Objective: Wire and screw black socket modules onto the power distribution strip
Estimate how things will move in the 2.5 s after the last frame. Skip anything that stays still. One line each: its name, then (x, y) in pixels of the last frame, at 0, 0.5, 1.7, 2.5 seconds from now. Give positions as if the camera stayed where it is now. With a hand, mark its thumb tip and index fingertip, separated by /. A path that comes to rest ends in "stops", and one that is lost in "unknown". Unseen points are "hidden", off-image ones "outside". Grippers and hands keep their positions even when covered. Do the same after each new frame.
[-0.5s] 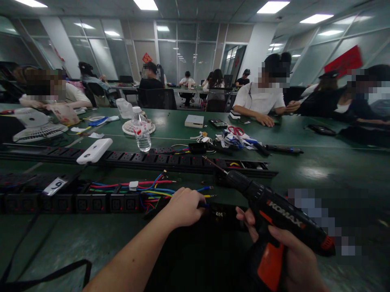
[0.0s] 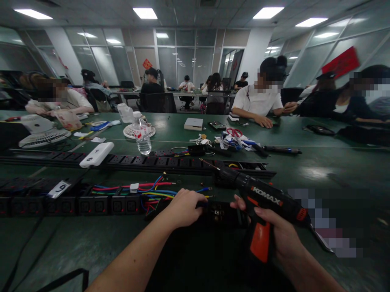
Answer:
left hand: (204, 209)/(208, 205) (196, 210)/(192, 207) (203, 211)/(207, 206) (204, 209)/(207, 205)

